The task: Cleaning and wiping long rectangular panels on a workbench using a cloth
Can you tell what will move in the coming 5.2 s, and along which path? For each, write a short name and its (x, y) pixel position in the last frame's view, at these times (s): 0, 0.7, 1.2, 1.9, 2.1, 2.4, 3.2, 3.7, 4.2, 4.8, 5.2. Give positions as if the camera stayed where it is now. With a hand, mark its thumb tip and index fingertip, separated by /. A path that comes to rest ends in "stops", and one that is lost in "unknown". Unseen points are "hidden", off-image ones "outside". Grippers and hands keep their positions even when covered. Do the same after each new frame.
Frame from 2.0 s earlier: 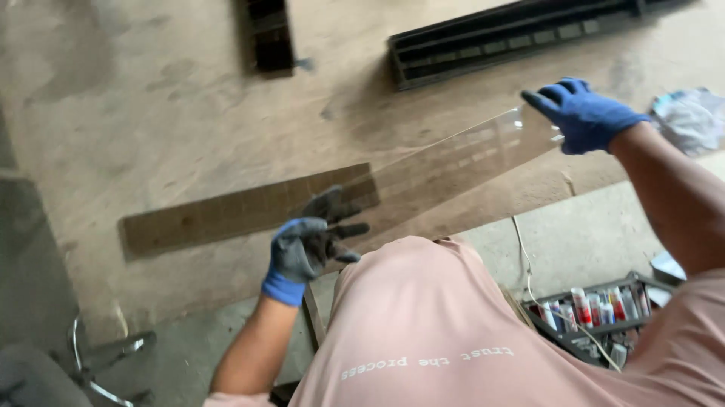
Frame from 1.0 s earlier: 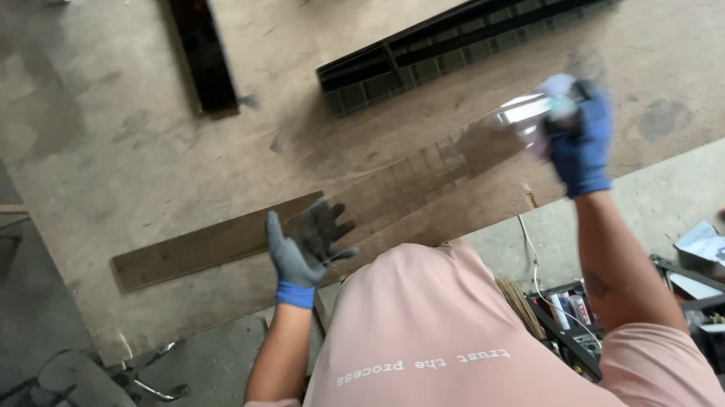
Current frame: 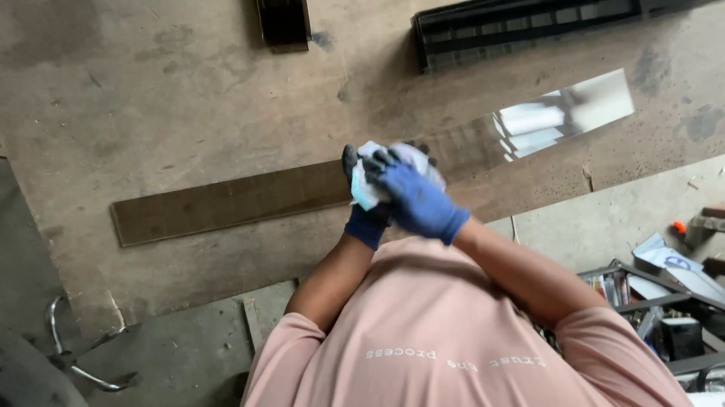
long tinted glass panel: (504, 133) (520, 128) (517, 135) (509, 135) (508, 136) (505, 142) (526, 122) (528, 133) (546, 133) (575, 119) (560, 116)
crumpled white cloth: (391, 173) (574, 93) (604, 81) (621, 98) (640, 88) (647, 87) (519, 121) (438, 178) (456, 189) (513, 183) (628, 84)
left hand: (349, 143)/(389, 134) (385, 147)/(408, 144) (381, 148)/(404, 144) (383, 146)/(397, 141) (376, 148)/(398, 146) (380, 145)/(398, 146) (367, 135)/(397, 136) (379, 155)/(393, 159) (405, 204)/(375, 152) (430, 166)/(433, 140) (453, 175)/(454, 164)
right hand: (379, 185)/(379, 180) (529, 114)/(530, 109) (533, 120)/(538, 98) (563, 108)/(599, 91) (577, 98)/(614, 82) (584, 85)/(610, 66) (449, 157)/(456, 142) (418, 210)/(412, 181) (458, 185)/(448, 161) (457, 178)/(460, 137) (589, 105)/(592, 80)

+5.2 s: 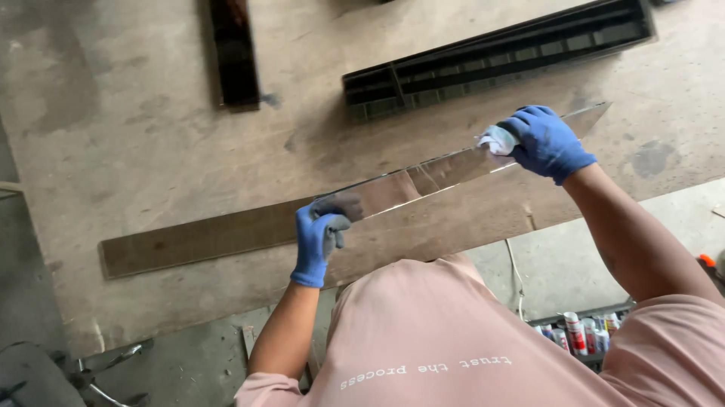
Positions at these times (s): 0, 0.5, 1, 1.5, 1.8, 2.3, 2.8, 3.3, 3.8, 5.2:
long tinted glass panel: (459, 166) (448, 174) (462, 169) (461, 172) (458, 168) (441, 163) (432, 172) (436, 171) (437, 172) (442, 158)
crumpled white cloth: (501, 140) (685, 76) (371, 211) (354, 202) (404, 192) (413, 186) (518, 141) (537, 124) (537, 122) (477, 186)
left hand: (347, 223)/(349, 214) (347, 220)/(353, 205) (312, 193)/(327, 191) (295, 210)/(323, 195) (317, 201)/(339, 203) (309, 186)/(340, 193) (307, 190)/(334, 198) (317, 198)/(333, 204) (313, 205)/(312, 201) (314, 183)/(333, 183)
right hand: (504, 151)/(503, 129) (671, 79)/(682, 70) (366, 244)/(360, 223) (334, 250)/(326, 220) (394, 210)/(392, 192) (405, 212)/(413, 174) (516, 136)/(540, 119) (517, 137)/(537, 109) (512, 121)/(531, 97) (532, 139)/(516, 142)

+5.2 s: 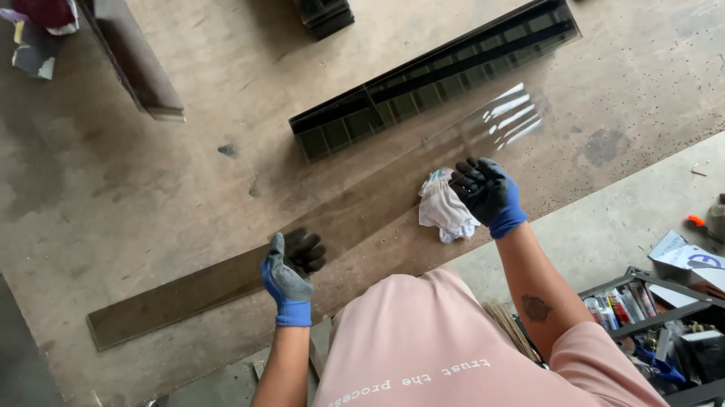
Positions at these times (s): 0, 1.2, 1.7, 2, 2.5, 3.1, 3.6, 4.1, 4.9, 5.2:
long tinted glass panel: (408, 181) (427, 84) (420, 86) stops
long tinted glass panel: (198, 291) (198, 291) (198, 291) (197, 294) (191, 290) (206, 291) (315, 286) (398, 262) (495, 182) (475, 193)
left hand: (281, 236)/(301, 231) (275, 117)/(279, 124) (142, 222)/(154, 209) (136, 338)/(149, 317) (168, 333)/(181, 315) (103, 373)/(123, 354) (131, 370)/(201, 325) (247, 376)/(279, 326) (353, 296)/(383, 238) (352, 245)/(372, 257)
right hand: (485, 155)/(471, 159) (473, 135)/(469, 136) (302, 272)/(283, 231) (282, 274)/(255, 251) (286, 292)/(253, 248) (265, 265)/(285, 264) (405, 212)/(412, 215) (475, 185)/(503, 174) (446, 250)/(458, 205) (442, 231)/(446, 208)

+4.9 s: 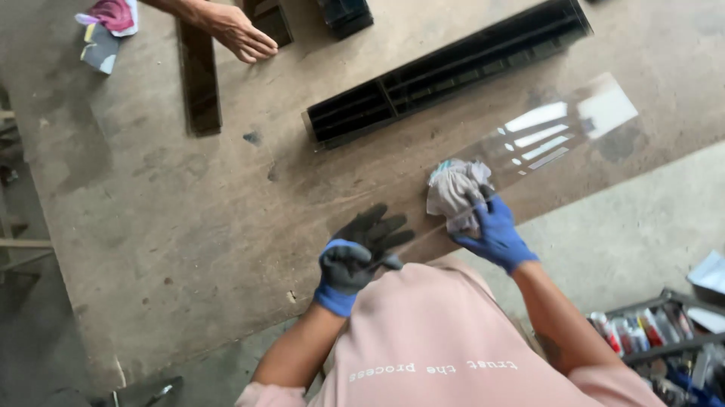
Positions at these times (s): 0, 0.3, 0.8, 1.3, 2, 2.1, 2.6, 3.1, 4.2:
long tinted glass panel: (498, 164) (483, 184) (455, 193) (452, 182) (466, 178) (460, 183) (467, 174) (463, 178) (473, 174)
crumpled white cloth: (459, 193) (453, 198) (474, 198) (376, 205) (401, 197) (358, 219) (449, 175) (474, 176) (376, 195)
left hand: (352, 259)/(385, 210) (360, 227)/(379, 239) (354, 212)/(375, 217) (329, 191)/(357, 192) (316, 206)/(362, 195) (315, 205)/(360, 192) (338, 196)/(362, 188) (337, 189)/(361, 184) (308, 200)/(352, 184)
right hand: (452, 236)/(465, 192) (451, 223)/(455, 199) (460, 234)/(479, 211) (360, 251)/(353, 212) (365, 243)/(367, 199) (341, 268)/(337, 224) (427, 197)/(435, 160) (459, 189)/(472, 156) (358, 225)/(362, 192)

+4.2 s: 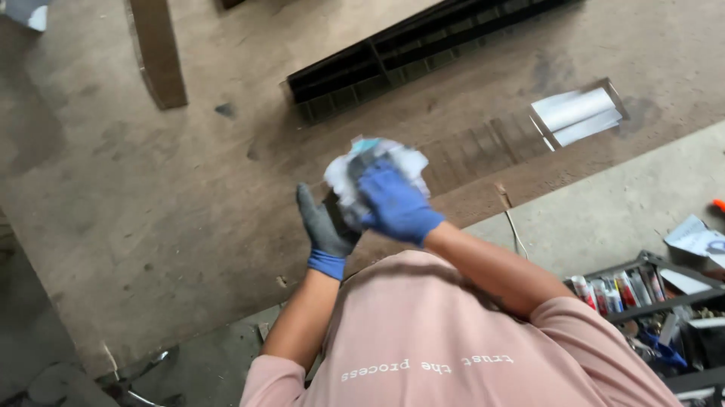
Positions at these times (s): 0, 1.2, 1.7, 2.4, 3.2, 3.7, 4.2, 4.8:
long tinted glass panel: (481, 153) (442, 172) (453, 161) (462, 150) (457, 132) (432, 144) (433, 156) (436, 153)
crumpled white cloth: (374, 175) (537, 130) (555, 128) (408, 177) (351, 176) (579, 60) (470, 126) (514, 98)
left hand: (299, 188)/(347, 167) (311, 206)/(322, 190) (307, 205)/(321, 195) (273, 232)/(290, 209) (301, 197)/(314, 197) (286, 214)/(295, 214) (295, 222)/(308, 225) (308, 220)/(305, 216)
right hand: (355, 213)/(359, 175) (529, 145)/(527, 119) (540, 149)/(550, 107) (419, 187)/(393, 170) (364, 188)/(359, 155) (582, 71)/(583, 52) (469, 149)/(477, 103) (488, 116)/(509, 86)

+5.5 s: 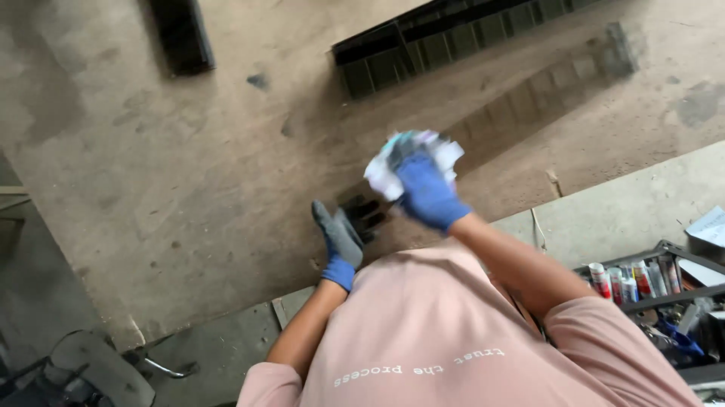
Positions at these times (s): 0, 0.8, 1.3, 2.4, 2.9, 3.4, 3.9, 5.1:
long tinted glass panel: (493, 127) (460, 123) (511, 131) hidden hidden hidden hidden hidden
crumpled white cloth: (411, 162) (473, 186) (506, 199) hidden hidden hidden hidden hidden
left hand: (316, 200)/(333, 197) (318, 159)/(318, 161) (322, 201)/(315, 188) outside outside outside outside outside
right hand: (394, 190)/(394, 164) (445, 196)/(478, 166) (589, 250)/(624, 228) outside outside outside outside outside

